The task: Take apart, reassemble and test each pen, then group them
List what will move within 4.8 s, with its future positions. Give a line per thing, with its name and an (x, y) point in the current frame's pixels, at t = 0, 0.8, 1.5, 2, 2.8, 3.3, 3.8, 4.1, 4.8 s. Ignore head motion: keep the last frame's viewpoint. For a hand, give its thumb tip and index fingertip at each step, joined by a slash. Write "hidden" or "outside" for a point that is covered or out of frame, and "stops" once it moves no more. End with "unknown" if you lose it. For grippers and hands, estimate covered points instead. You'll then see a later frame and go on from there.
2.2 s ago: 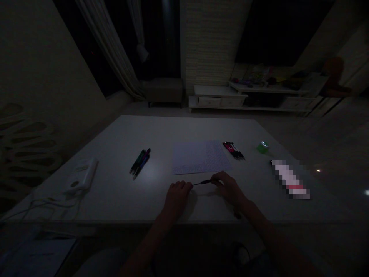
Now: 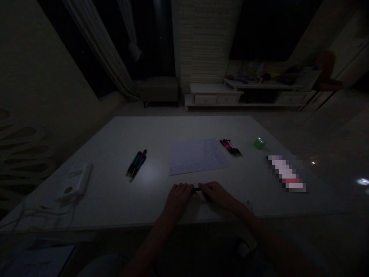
white pen with black grip: (192, 189) (194, 187) (203, 173) (219, 153) (208, 148) (201, 152) (198, 160) (197, 160) (200, 154)
left hand: (190, 192)/(192, 190) (191, 191)/(193, 186) (185, 185)/(184, 175) (187, 188)/(191, 179) (187, 190)/(192, 182) stops
right hand: (200, 185)/(205, 198) (204, 179)/(209, 193) (206, 182)/(205, 182) (230, 140)/(222, 155) (219, 137)/(211, 145) (196, 147)/(191, 155) (189, 161)/(187, 164) (188, 162)/(188, 166) (193, 158)/(192, 154)

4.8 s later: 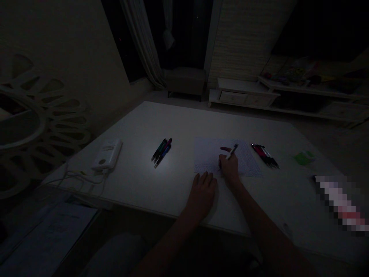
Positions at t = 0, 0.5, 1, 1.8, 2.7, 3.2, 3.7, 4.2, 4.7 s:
white pen with black grip: (231, 154) (258, 158) (272, 155) (278, 157) stops
dark green pen: (159, 149) (159, 149) (159, 149) (158, 150) (230, 172) (225, 183) (222, 182) (222, 184) (220, 184)
dark pen grip and tip section: hidden hidden hidden hidden (266, 210) (273, 202) (273, 200) (270, 203) (266, 202)
left hand: (212, 188)/(217, 182) (209, 186)/(215, 179) (208, 187)/(214, 179) (151, 154)/(147, 156) (229, 193)/(227, 197) (223, 186)/(225, 184) (221, 185)/(220, 184) (219, 187)/(219, 185) (218, 186)/(218, 185)
right hand: (221, 156)/(219, 152) (252, 157)/(252, 146) (272, 156)/(270, 154) (289, 169)/(285, 165) (230, 185)/(223, 184) (240, 183)/(238, 198) (237, 185)/(234, 185) (234, 186)/(231, 187) (233, 184)/(229, 185)

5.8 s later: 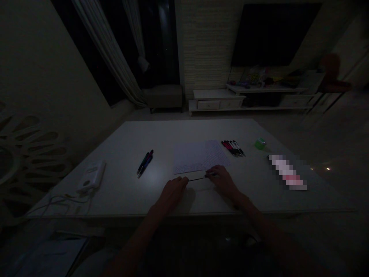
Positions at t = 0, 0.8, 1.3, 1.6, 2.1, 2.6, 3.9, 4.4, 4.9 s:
dark green pen: (181, 182) (186, 186) (184, 185) (190, 187) (190, 194) (190, 194) (187, 187) (190, 189) (183, 186)
thin pen ink refill: (197, 179) (201, 185) (212, 185) (212, 184) (213, 183) (213, 183) (209, 185) (203, 187) (196, 181)
left hand: (186, 184)/(187, 186) (191, 188)/(192, 191) (188, 188)/(190, 188) (192, 193)/(203, 184) (164, 184)/(168, 176) (158, 186)/(160, 178) (189, 188)/(191, 186) (196, 192)/(200, 186) (188, 185)/(188, 185)
right hand: (208, 175)/(207, 174) (211, 184)/(209, 184) (218, 185)/(217, 185) (221, 184)/(219, 182) (246, 176)/(245, 167) (247, 182)/(245, 172) (217, 185)/(216, 185) (209, 190)/(208, 188) (216, 179)/(215, 180)

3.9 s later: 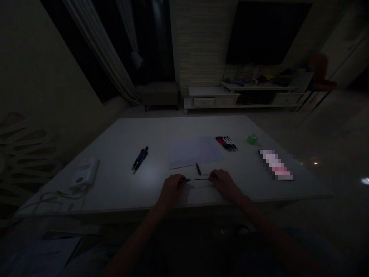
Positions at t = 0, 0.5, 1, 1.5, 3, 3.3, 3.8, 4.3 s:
thin pen ink refill: (204, 179) (197, 181) (190, 176) (191, 177) (192, 177) stops
small pen spring: (206, 175) (207, 174) (208, 174) (203, 175) (202, 175) (202, 175) (201, 176) (199, 179)
left hand: (184, 182)/(185, 180) (190, 185)/(194, 180) (183, 180)/(183, 180) (183, 181)/(184, 181) (184, 181)/(185, 181) stops
right hand: (210, 179)/(210, 179) (203, 183)/(202, 182) (209, 174)/(209, 174) (205, 175)/(205, 175) (203, 175)/(204, 175) (204, 176)/(205, 177) (204, 176)/(204, 177) (201, 178)/(201, 179)

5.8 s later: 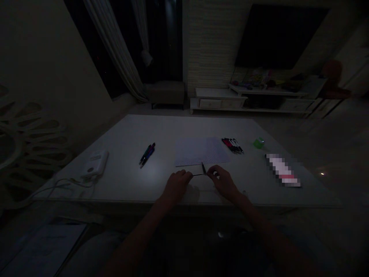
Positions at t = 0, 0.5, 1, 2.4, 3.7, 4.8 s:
dark green pen: (185, 177) (184, 176) (186, 176) (185, 175) (188, 174) (200, 172)
dark pen grip and tip section: (204, 168) (204, 168) (204, 168) (204, 168) (209, 162) (210, 171)
thin pen ink refill: (198, 175) (197, 175) (199, 175) (197, 172) (198, 167) hidden
left hand: (190, 178)/(191, 178) (190, 178)/(191, 177) (190, 179)/(192, 177) (190, 176)/(192, 175) (192, 173)/(195, 174) (203, 177)/(204, 172)
right hand: (209, 174)/(208, 174) (210, 171)/(211, 174) (210, 172)/(209, 171) (202, 179)/(200, 170) (211, 161)/(210, 163) (211, 168)/(213, 176)

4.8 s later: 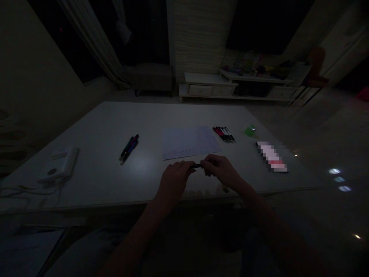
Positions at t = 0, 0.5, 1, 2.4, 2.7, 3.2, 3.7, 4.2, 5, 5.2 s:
dark green pen: (189, 167) (191, 168) (189, 170) (187, 170) (187, 169) (188, 170) (189, 168) (196, 160) (227, 149) (225, 148)
dark pen grip and tip section: (200, 165) (200, 168) (200, 169) (197, 169) (197, 167) (197, 169) (198, 167) (205, 167) (216, 158) (214, 157)
left hand: (193, 171)/(193, 165) (194, 171)/(195, 168) (194, 172)/(196, 175) (191, 173)/(194, 172) (193, 173)/(195, 171) (192, 174)/(194, 170) (190, 173)/(192, 168) (185, 166)/(185, 154) (178, 170)/(182, 167) (176, 173)/(179, 168)
right hand: (201, 162)/(203, 170) (203, 162)/(210, 177) (203, 169)/(203, 177) (197, 167)/(201, 175) (198, 166)/(202, 175) (198, 167)/(203, 176) (201, 162)/(207, 177) (196, 167)/(191, 162) (243, 135)/(233, 147) (240, 133)/(231, 143)

